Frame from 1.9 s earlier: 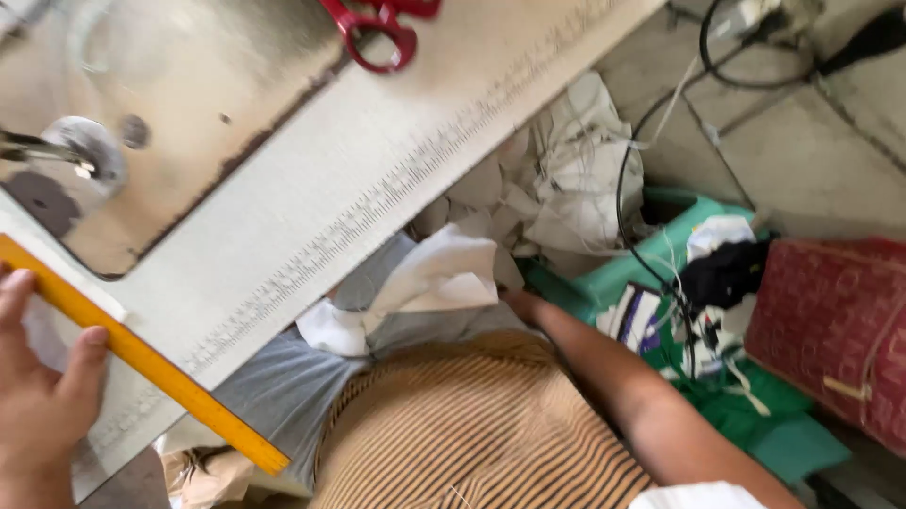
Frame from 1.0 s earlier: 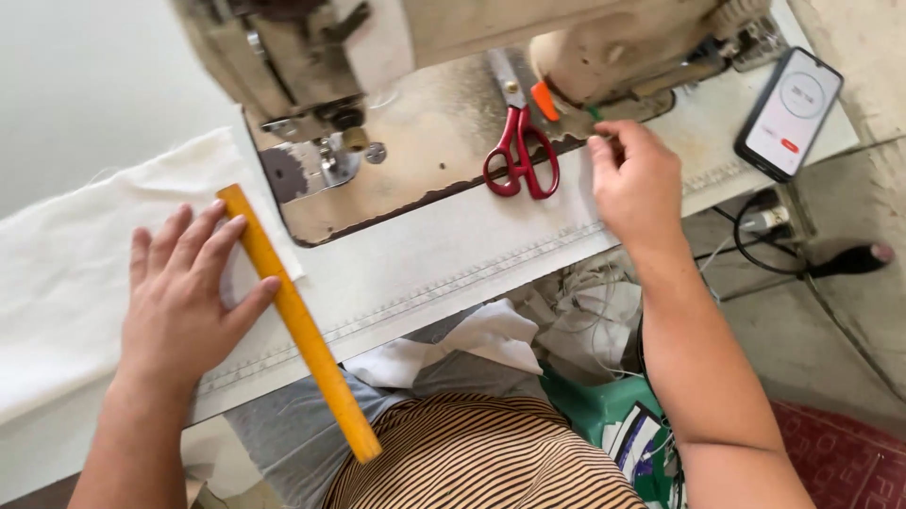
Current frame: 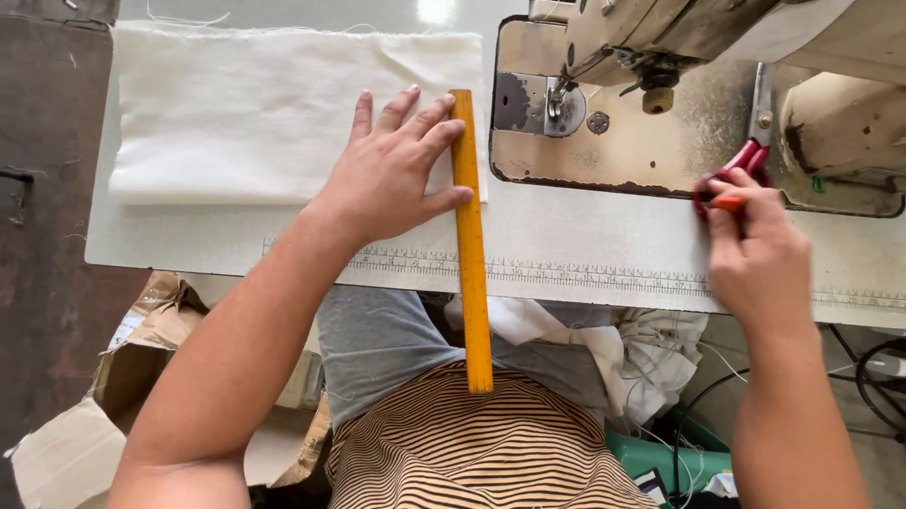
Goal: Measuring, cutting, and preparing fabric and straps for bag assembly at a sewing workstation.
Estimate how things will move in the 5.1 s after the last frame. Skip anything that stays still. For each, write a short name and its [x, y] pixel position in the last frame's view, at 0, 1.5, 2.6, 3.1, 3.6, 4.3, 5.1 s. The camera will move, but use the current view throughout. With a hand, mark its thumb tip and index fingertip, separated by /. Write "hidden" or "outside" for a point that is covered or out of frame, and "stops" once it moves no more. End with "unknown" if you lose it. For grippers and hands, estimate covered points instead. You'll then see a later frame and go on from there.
yellow ruler: [471, 240] [472, 250] [402, 260] [402, 256] [401, 252] [404, 253] [405, 259]
orange tailor's chalk: [728, 202] [656, 186] [433, 91] [395, 98] [516, 146] [537, 152] [545, 168]
large white fabric panel: [297, 117] [297, 117] [231, 125] [223, 120] [223, 120] [233, 113] [238, 138]
left hand: [476, 196]/[463, 126] [478, 211]/[468, 137] [407, 219]/[402, 147] [409, 219]/[401, 143] [411, 217]/[403, 145] [404, 198]/[390, 155] [404, 185]/[411, 141]
right hand: [717, 213]/[713, 188] [650, 192]/[648, 181] [445, 93]/[441, 93] [412, 97]/[402, 98] [523, 160]/[519, 139] [403, 75]/[412, 72] [557, 171]/[547, 172]

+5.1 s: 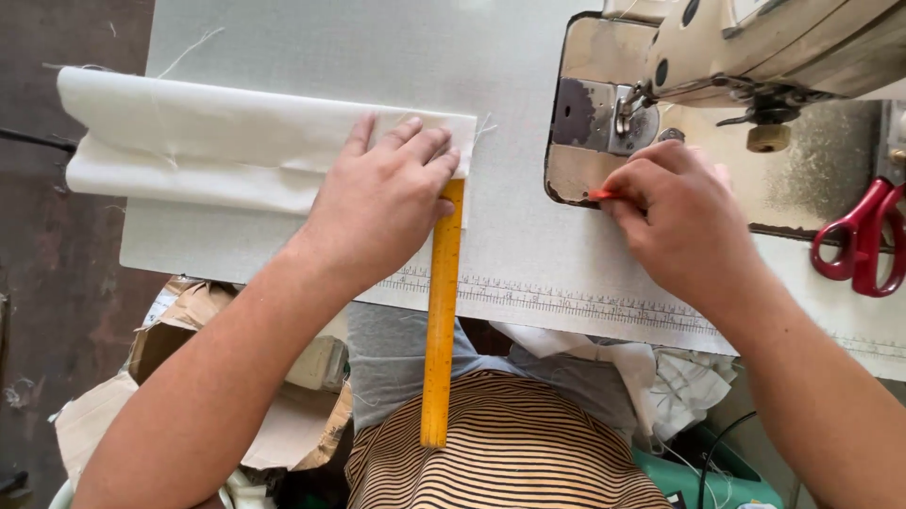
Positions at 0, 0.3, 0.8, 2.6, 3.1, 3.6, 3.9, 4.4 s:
yellow ruler: [443, 287] [443, 287] [443, 287] [443, 287] [527, 325] outside outside outside
orange tailor's chalk: [602, 195] [475, 100] [460, 97] outside stops
large white fabric panel: [272, 148] [267, 150] [263, 149] [269, 118] [269, 118] [269, 118] [245, 125] [405, 368]
left hand: [444, 203]/[455, 155] [438, 201]/[453, 154] [431, 189]/[450, 151] [840, 483]/[831, 462] unknown
right hand: [615, 199]/[603, 198] [484, 109]/[476, 113] [476, 95]/[459, 102] [469, 402]/[451, 369] [532, 458]/[534, 463] outside outside [608, 388]/[627, 353]

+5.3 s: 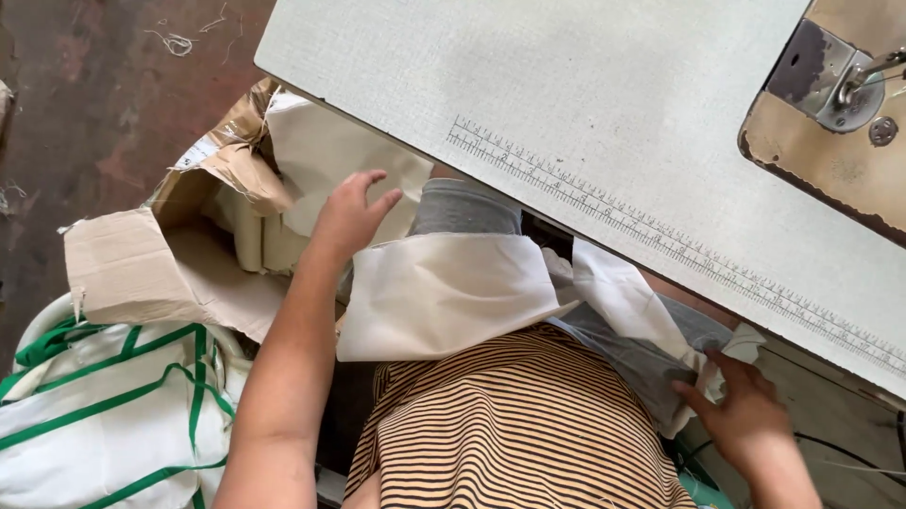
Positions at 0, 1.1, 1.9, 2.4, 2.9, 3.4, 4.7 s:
large white fabric panel: [333, 158] [319, 183] [307, 179] [339, 185] [483, 53] [559, 1] [807, 209]
left hand: [398, 190]/[383, 175] [405, 167]/[405, 174] [394, 175]/[387, 171] [300, 190]/[294, 174] outside [716, 28]/outside unknown
right hand: [679, 380]/[709, 349] [707, 353]/[765, 348] [715, 363]/[766, 380] [705, 366]/[729, 334] [760, 416]/[760, 345] [803, 369]/[792, 324] outside

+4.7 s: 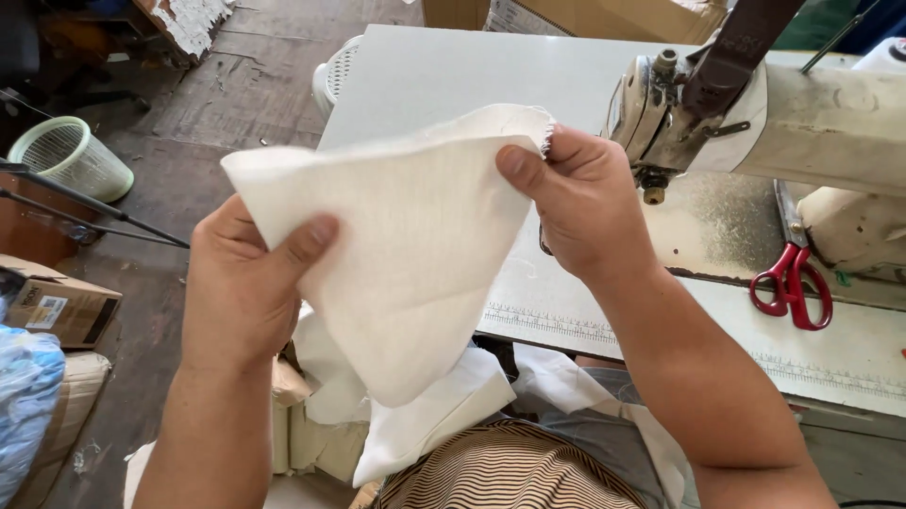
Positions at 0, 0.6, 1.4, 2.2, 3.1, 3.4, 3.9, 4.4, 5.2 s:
red-handled scissors: [794, 254] [794, 254] [794, 254] [794, 254] [793, 281] [669, 404] [568, 350] [569, 356] [776, 259]
large white fabric panel: [403, 247] [417, 247] [276, 131] [409, 256] [391, 259] [391, 283] [398, 279] [400, 277] [412, 272]
left hand: [330, 223]/[322, 201] [333, 198]/[323, 183] unknown
right hand: [506, 152]/[494, 156] [526, 124]/[536, 129] [379, 98]/[382, 88] [541, 287]/[531, 277] [793, 317]/[800, 318] [658, 450]/[660, 474] [551, 381]/[567, 410] [549, 390]/[569, 412] [578, 275]/[599, 223]

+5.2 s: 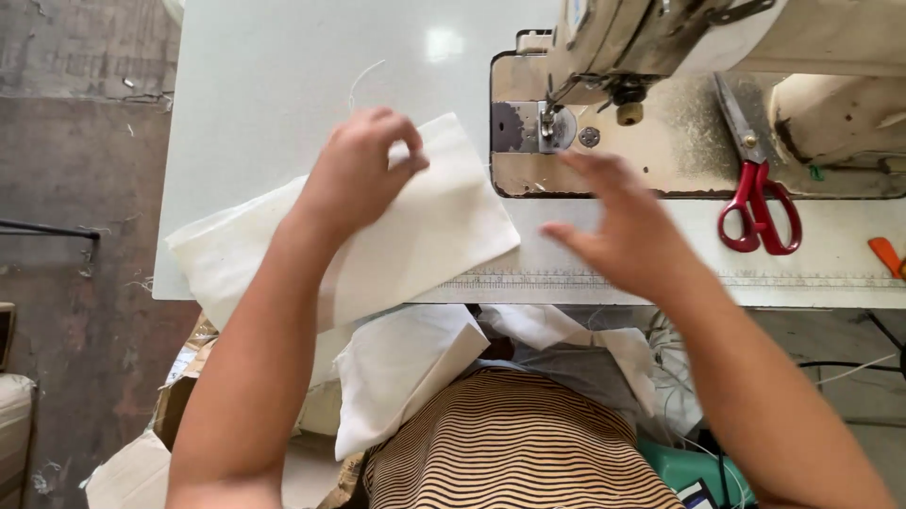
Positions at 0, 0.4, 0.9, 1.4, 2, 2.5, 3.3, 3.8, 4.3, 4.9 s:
red-handled scissors: [752, 167] [752, 167] [752, 167] [752, 167] [752, 167] [752, 167] [752, 167] [753, 169] [718, 372] [681, 379]
large white fabric panel: [347, 238] [175, 284] [393, 190] [344, 177] stops
small hemmed white fabric piece: [538, 325] [538, 325] [538, 325] [538, 325] [538, 325] [570, 339] [471, 208] [485, 145] [529, 179] [535, 191]
small white fabric piece: [630, 361] [630, 361] [630, 361] [630, 361] [630, 361] [651, 411] [628, 449] [628, 388] stops
right hand: [542, 230]/[559, 158] [403, 358]/[434, 355] [520, 274]/[524, 213] [544, 264]/[550, 216] outside [667, 386]/[658, 378] [571, 403]/[551, 378] [753, 225]/[769, 227] [763, 432]/[795, 418] [723, 460]/[775, 415]

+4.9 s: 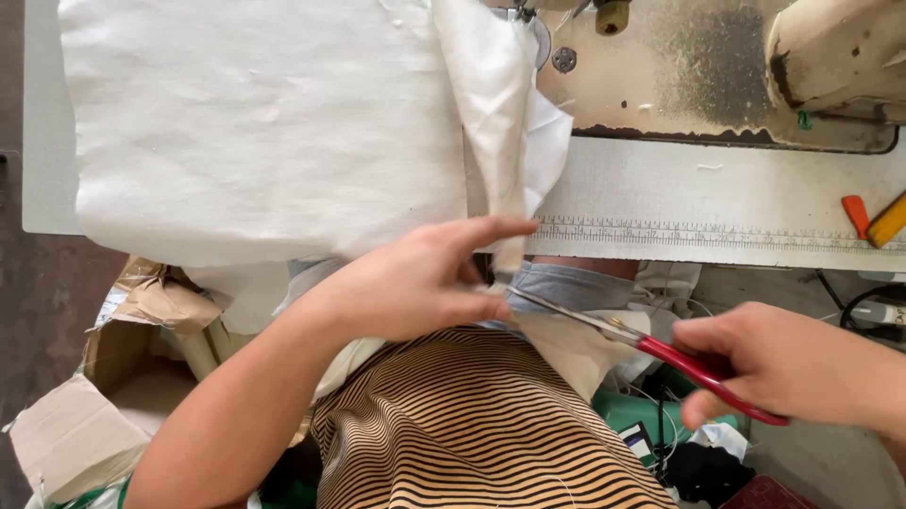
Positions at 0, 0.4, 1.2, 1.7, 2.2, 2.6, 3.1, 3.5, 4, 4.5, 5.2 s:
red-handled scissors: [640, 341] [770, 147] [778, 138] stops
small hemmed white fabric piece: [503, 127] [491, 133] [494, 180] [609, 247] [619, 204] [572, 204] [589, 201] [617, 237] [599, 237] [593, 213] [588, 252]
left hand: [504, 311]/[530, 230] [484, 203]/[461, 184] unknown
right hand: [671, 422]/[729, 379] [739, 223]/[782, 191] [515, 290]/[507, 279] [691, 227]/[705, 207] [660, 323]/[663, 328] [641, 261]/[663, 240] [653, 191]/[690, 167] [674, 227]/[685, 231] [656, 218]/[675, 204] [659, 213]/[684, 191] [638, 232]/[636, 223]

